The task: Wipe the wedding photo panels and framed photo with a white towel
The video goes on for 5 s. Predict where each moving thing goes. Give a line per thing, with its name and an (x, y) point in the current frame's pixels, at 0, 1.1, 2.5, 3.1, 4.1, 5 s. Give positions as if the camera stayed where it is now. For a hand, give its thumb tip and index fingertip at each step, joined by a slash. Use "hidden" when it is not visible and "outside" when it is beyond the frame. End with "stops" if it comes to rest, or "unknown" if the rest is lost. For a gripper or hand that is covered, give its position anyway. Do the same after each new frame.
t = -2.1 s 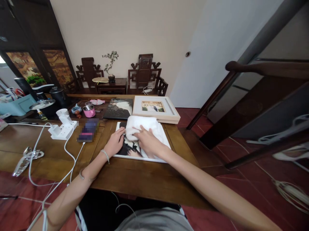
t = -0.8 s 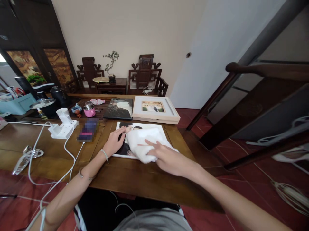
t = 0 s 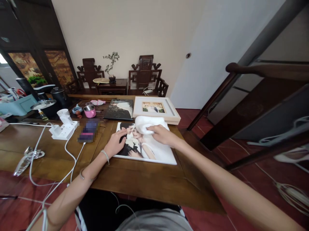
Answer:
white folded towel: (151, 125) (158, 130) (164, 157) (159, 134) (152, 129) (145, 124)
right hand: (155, 134)/(143, 134) (164, 143)/(151, 140) (177, 182)/(156, 178) (158, 150)/(148, 147) (148, 142)/(141, 140) (141, 135)/(135, 134)

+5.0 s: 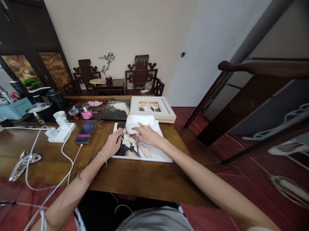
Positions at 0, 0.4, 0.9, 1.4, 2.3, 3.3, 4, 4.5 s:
white folded towel: (141, 124) (148, 156) (139, 123) (147, 153) (155, 137) (162, 138) (125, 131) (133, 125)
left hand: (122, 137)/(127, 131) (122, 137)/(126, 132) (122, 137)/(127, 132) (122, 137)/(127, 132) (123, 136)/(126, 131) (120, 134)/(120, 127) (98, 120)/(100, 120) (103, 122)/(105, 119)
right hand: (139, 135)/(132, 134) (150, 179)/(136, 176) (135, 134)/(130, 134) (151, 175)/(138, 172) (155, 150)/(146, 149) (160, 151)/(154, 151) (116, 168)/(115, 149) (138, 146)/(137, 151)

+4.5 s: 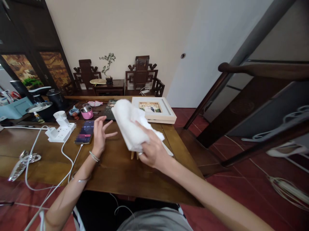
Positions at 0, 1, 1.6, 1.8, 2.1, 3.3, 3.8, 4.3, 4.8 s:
white folded towel: (134, 125) hidden (187, 130) (195, 129) (189, 133) (158, 135) (165, 151) (158, 133) (162, 142)
white wedding photo panel with gold stand: (142, 138) (144, 136) (139, 144) (138, 144) (137, 144) (140, 144) stops
left hand: (104, 122)/(106, 120) (117, 126)/(119, 128) (117, 131)/(118, 133) (118, 131)/(118, 133) (119, 132)/(118, 135) (124, 141)/(127, 134) (124, 140)/(125, 133) (121, 139)/(123, 133) unknown

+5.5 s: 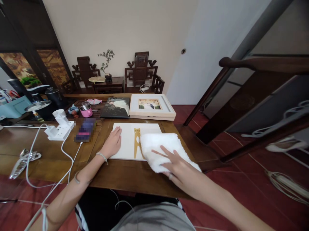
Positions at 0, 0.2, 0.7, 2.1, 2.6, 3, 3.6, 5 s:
white folded towel: (166, 151) (158, 132) (159, 137) (144, 130) (145, 151) (139, 131) (142, 155) (134, 121)
right hand: (165, 169)/(157, 170) (156, 145)/(150, 144) (159, 151)/(153, 152) (137, 142)/(131, 139) (140, 171)/(134, 169) (136, 146)/(129, 142) (137, 180)/(131, 174) (125, 128)/(124, 130)

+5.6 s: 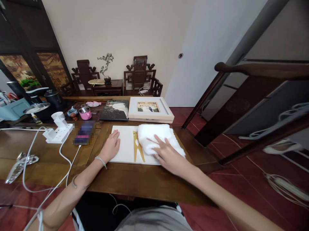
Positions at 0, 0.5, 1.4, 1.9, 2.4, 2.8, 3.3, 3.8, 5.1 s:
white folded towel: (158, 139) (154, 133) (146, 129) (145, 154) (136, 126) (140, 156) (136, 126) (140, 157) (140, 127)
right hand: (155, 153)/(149, 153) (151, 145)/(146, 144) (140, 140)/(135, 139) (142, 175)/(133, 171) (129, 138)/(125, 135) (133, 179)/(127, 172) (129, 137)/(125, 134) (133, 178)/(126, 172) (131, 135)/(128, 135)

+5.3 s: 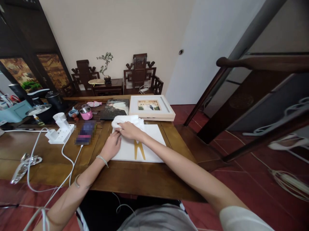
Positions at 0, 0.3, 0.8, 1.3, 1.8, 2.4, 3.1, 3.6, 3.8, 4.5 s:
white folded towel: (128, 123) (138, 123) (163, 155) (149, 125) (153, 155) (149, 135) (144, 126) (147, 158) (140, 141) (143, 155)
right hand: (119, 129)/(119, 130) (131, 129)/(129, 131) (162, 173)/(157, 177) (143, 135)/(140, 135) (156, 175)/(148, 178) (143, 148)/(137, 146) (137, 136)/(132, 134) (143, 179)/(132, 175) (137, 157)/(130, 153) (135, 177)/(129, 172)

